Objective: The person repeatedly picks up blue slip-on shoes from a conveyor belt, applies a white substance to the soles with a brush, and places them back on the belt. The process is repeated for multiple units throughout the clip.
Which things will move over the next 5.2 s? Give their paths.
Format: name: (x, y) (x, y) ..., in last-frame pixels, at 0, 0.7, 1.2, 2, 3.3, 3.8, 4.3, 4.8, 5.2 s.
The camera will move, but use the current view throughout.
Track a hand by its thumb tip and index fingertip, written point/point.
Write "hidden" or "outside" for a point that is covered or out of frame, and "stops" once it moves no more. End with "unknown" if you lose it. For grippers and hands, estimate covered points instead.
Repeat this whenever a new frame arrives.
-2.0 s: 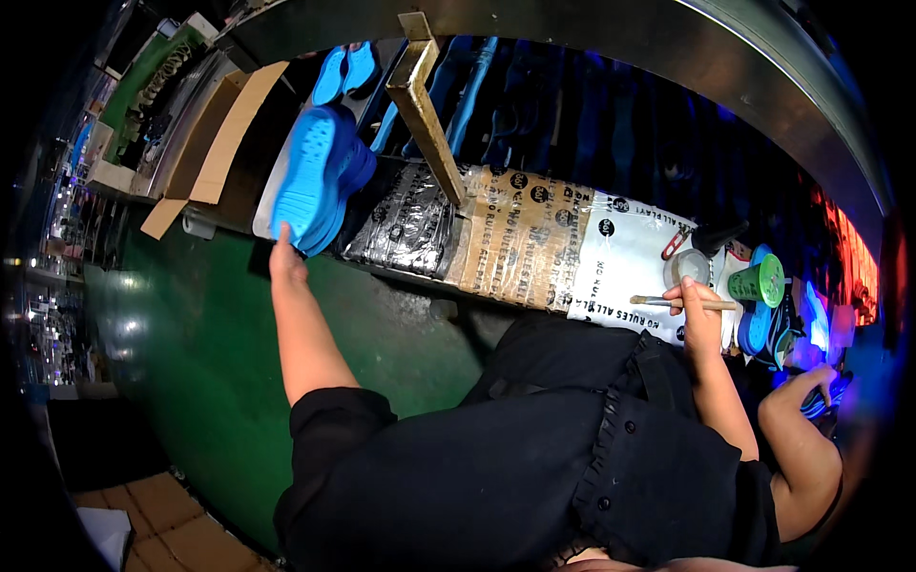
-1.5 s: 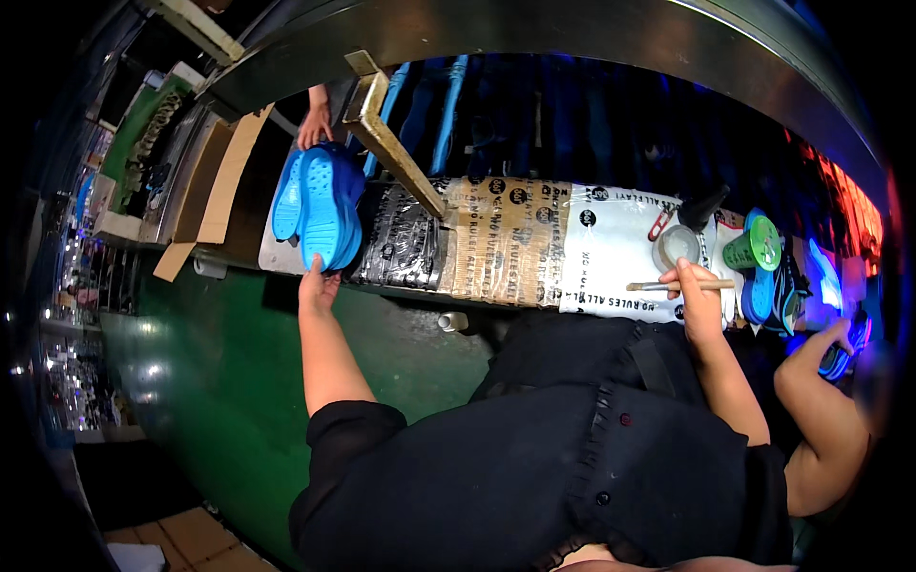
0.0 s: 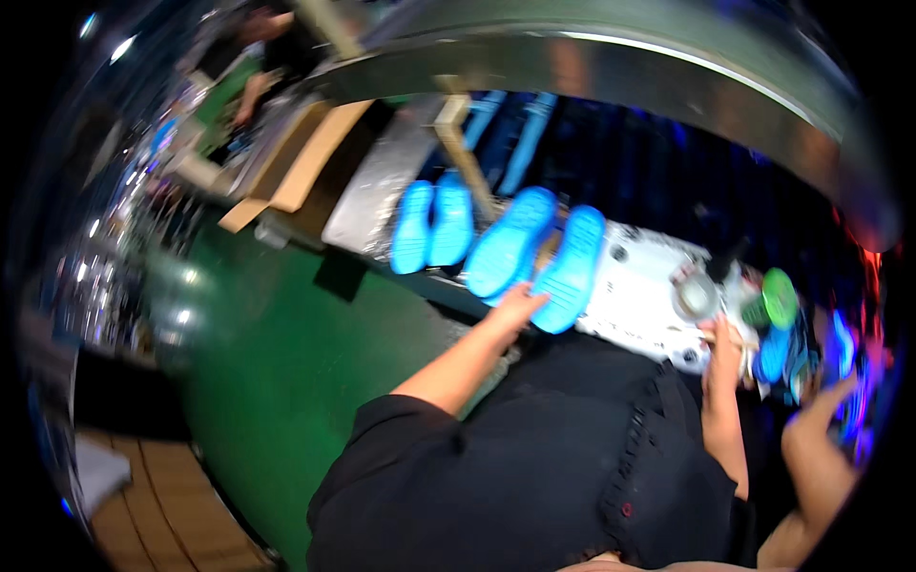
wooden-handled brush: (724, 336) (699, 329) (694, 333) (679, 337) (750, 366) (739, 357) (731, 327) (714, 295) (735, 304)
blue shoe sole: (570, 267) (622, 192) (626, 196) (603, 197) hidden hidden hidden hidden hidden
blue shoe sole: (508, 242) (508, 242) (508, 242) (508, 242) (508, 242) (508, 242) (508, 242) (521, 256) (584, 218)
left hand: (544, 299)/(532, 287) (621, 279)/(609, 236) (620, 286)/(609, 237) (614, 292)/(600, 246) unknown
right hand: (719, 316)/(703, 327) (694, 310)/(684, 320) (682, 314)/(679, 323) (666, 321)/(670, 328) (753, 347)/(740, 356) (741, 337)/(727, 346) (727, 308)/(720, 316) (707, 281)/(706, 290) (737, 283)/(722, 290)

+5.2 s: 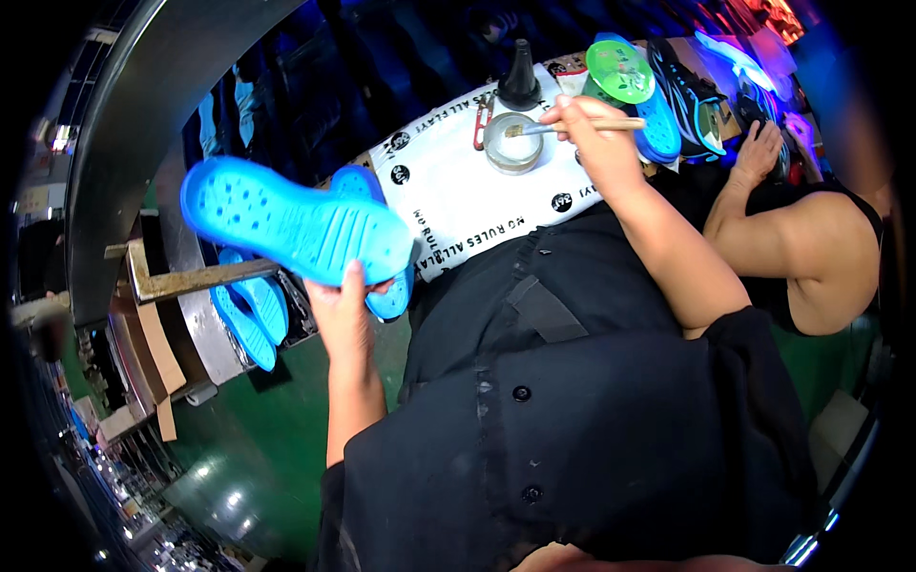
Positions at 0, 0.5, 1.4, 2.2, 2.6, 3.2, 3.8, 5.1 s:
wooden-handled brush: (575, 126) (546, 216) (540, 225) (549, 219) (558, 240) (651, 192) (634, 183) (590, 184)
blue shoe sole: (301, 225) (303, 156) (300, 174) (295, 213) (303, 206) outside hidden hidden
blue shoe sole: (378, 265) (378, 265) (378, 265) (378, 265) (378, 265) (378, 265) (378, 265) (322, 182)
left hand: (355, 260)/(336, 241) (409, 229)/(369, 204) (418, 247)/(389, 233) (425, 242)/(413, 224) (424, 245)/(398, 223) outside (354, 227)/(329, 202) (407, 234)/(382, 209)
right hand: (559, 103)/(546, 121) (517, 203)/(515, 210) (508, 215)/(512, 220) (507, 218)/(516, 219) (511, 226)/(526, 230) (629, 172)/(634, 187) (620, 166)/(612, 186) (565, 157)/(551, 184)

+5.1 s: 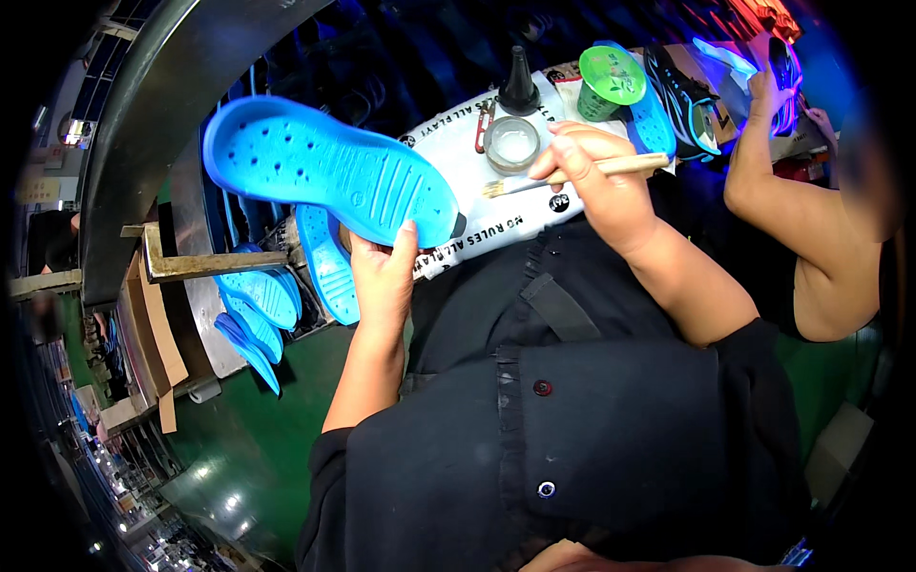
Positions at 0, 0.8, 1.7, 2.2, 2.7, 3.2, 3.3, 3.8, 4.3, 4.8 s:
wooden-handled brush: (577, 173) (550, 207) (549, 211) (601, 196) (644, 185) (621, 196) (614, 200) (605, 199) (545, 130) (553, 125)
blue shoe sole: (332, 172) (335, 141) (312, 178) (286, 123) hidden hidden hidden hidden hidden hidden
blue shoe sole: (329, 265) (329, 265) (329, 265) (329, 265) (329, 265) (329, 265) (329, 265) (329, 265) (332, 249) (356, 228)
left hand: (409, 223)/(387, 201) (432, 220)/(406, 201) (434, 224)/(407, 198) (409, 205)/(356, 170) unknown
right hand: (551, 146)/(541, 174) (512, 198)/(523, 205) (516, 201)/(524, 209) (581, 176)/(572, 186) (630, 164)/(624, 183) (602, 176)/(597, 195) (596, 179)/(593, 201) (589, 176)/(580, 195) (524, 119)/(531, 128) (532, 113)/(537, 125)

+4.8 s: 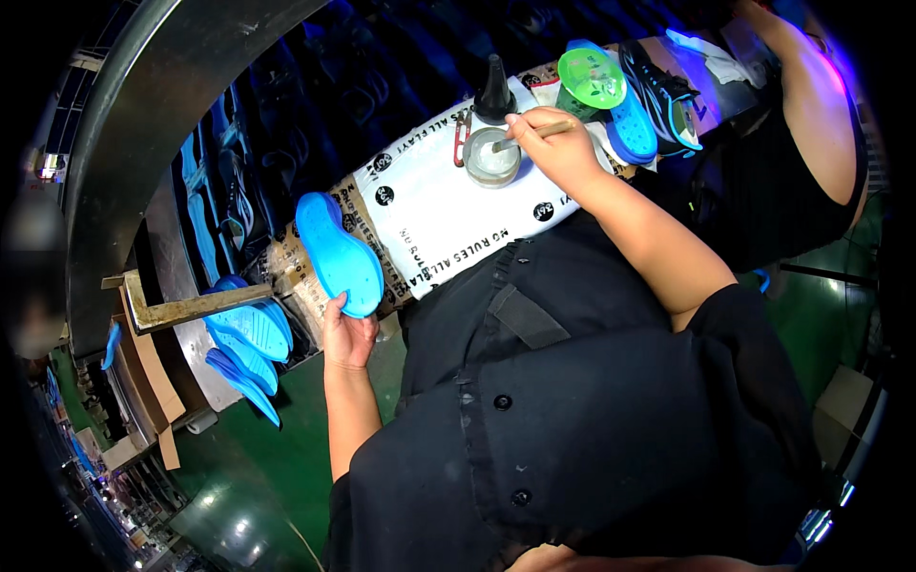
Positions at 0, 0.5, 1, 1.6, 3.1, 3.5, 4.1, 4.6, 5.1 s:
wooden-handled brush: (532, 134) (535, 140) (530, 208) (513, 220) (510, 238) (556, 212) (619, 183) (587, 178) (556, 185)
blue shoe sole: (339, 256) (341, 248) (309, 171) (294, 183) (258, 222) (223, 228) hidden hidden hidden
blue shoe sole: (240, 355) (240, 355) (240, 355) (240, 355) (240, 355) (240, 355) (240, 355) (240, 355) (238, 319)
blue shoe sole: (259, 326) (259, 326) (259, 326) (259, 326) (259, 326) (259, 326) hidden hidden (277, 295)
left hand: (342, 294)/(357, 289) (380, 291)/(372, 275) (402, 242)/(379, 225) (398, 244)/(372, 226) (390, 252)/(360, 233) (367, 258)/(319, 232) unknown
right hand: (511, 124)/(516, 134) (515, 129)/(517, 137) (507, 192)/(504, 208) (481, 210)/(488, 222) (481, 227)/(485, 233) (529, 196)/(529, 210) (608, 164)/(602, 181) (574, 161)/(565, 181) (543, 163)/(536, 186)

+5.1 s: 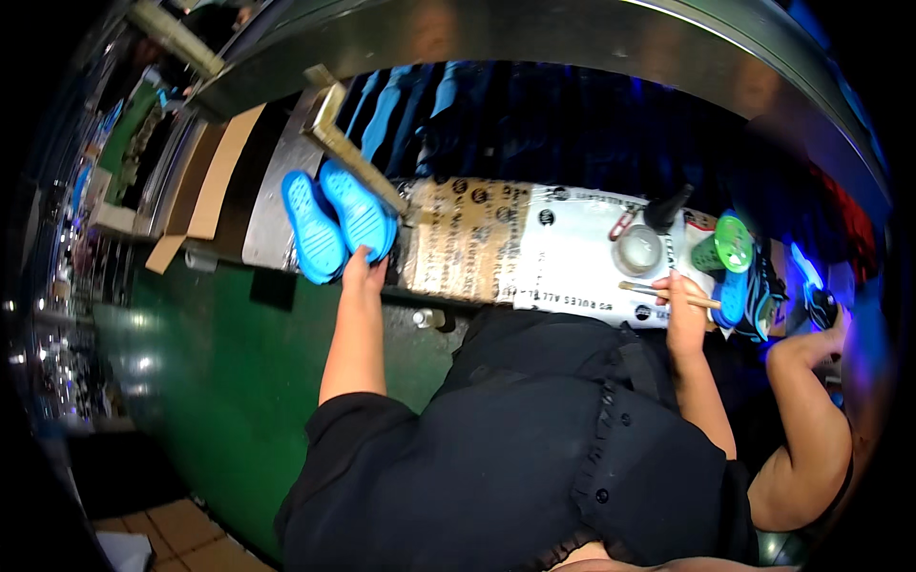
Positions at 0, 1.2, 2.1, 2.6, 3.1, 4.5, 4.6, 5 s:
wooden-handled brush: (670, 295) (665, 295) (649, 308) (656, 312) (651, 309) (705, 318) (706, 318) (681, 303)
blue shoe sole: (356, 209) (515, 243) (604, 184) (578, 179) (551, 180) hidden hidden hidden
blue shoe sole: (381, 222) (502, 279) hidden hidden hidden (507, 269) stops
left hand: (370, 246)/(366, 242) (454, 272)/(454, 272) (568, 258)/(554, 223) (561, 260)/(544, 225) (565, 265)/(545, 226) (815, 54)/(796, 59) (809, 56)/(794, 69) (332, 221)/(312, 224)
right hand: (673, 274)/(657, 286) (666, 277)/(649, 288) (641, 290)/(636, 299) (643, 290)/(640, 302) (639, 290)/(638, 301) (704, 297)/(690, 308) (705, 297)/(691, 308) (676, 284)/(663, 296)

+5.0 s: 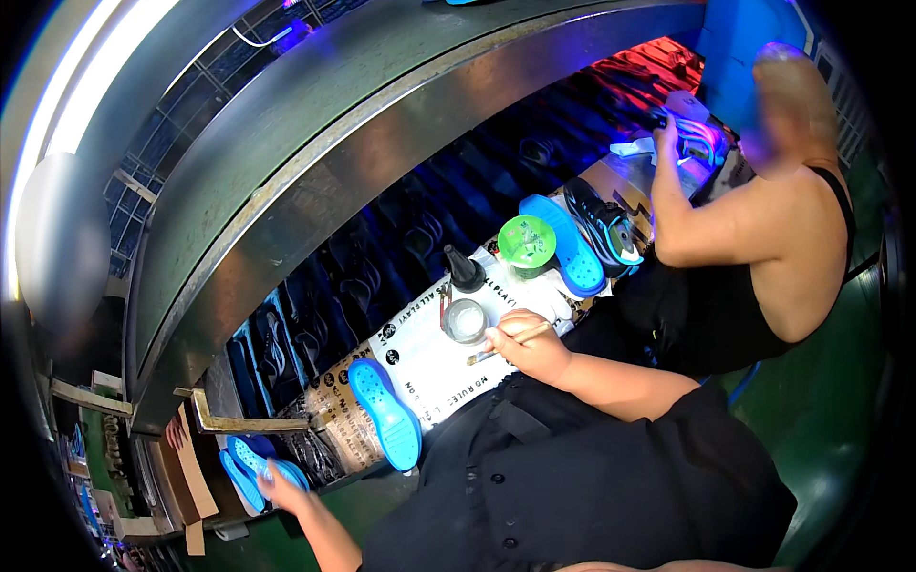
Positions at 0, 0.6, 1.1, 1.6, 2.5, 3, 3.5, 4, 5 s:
wooden-handled brush: (510, 342) (489, 355) (490, 324) (479, 309) (498, 301) (453, 383) (454, 384) (454, 388) (450, 400)
blue shoe sole: (258, 465) (290, 478) (338, 441) (339, 420) (323, 377) (312, 350) (312, 353) (305, 356) (295, 363)
blue shoe sole: hidden (303, 475) (343, 440) (324, 441) stops
left hand: (271, 461)/(263, 469) (318, 508)/(318, 501) (362, 486)/(352, 473) (328, 451)/(322, 451) (368, 408)/(357, 396) (384, 404)/(362, 391) (384, 406)/(359, 390) (383, 409)/(355, 394) (376, 409)/(348, 395)
right hand: (487, 337)/(493, 350) (472, 344)/(476, 360) (468, 313)/(470, 323) (463, 308)/(473, 310) (487, 285)/(481, 301) (430, 380)/(438, 381) (430, 380)/(440, 384) (431, 388)/(439, 386) (426, 398)/(433, 397)

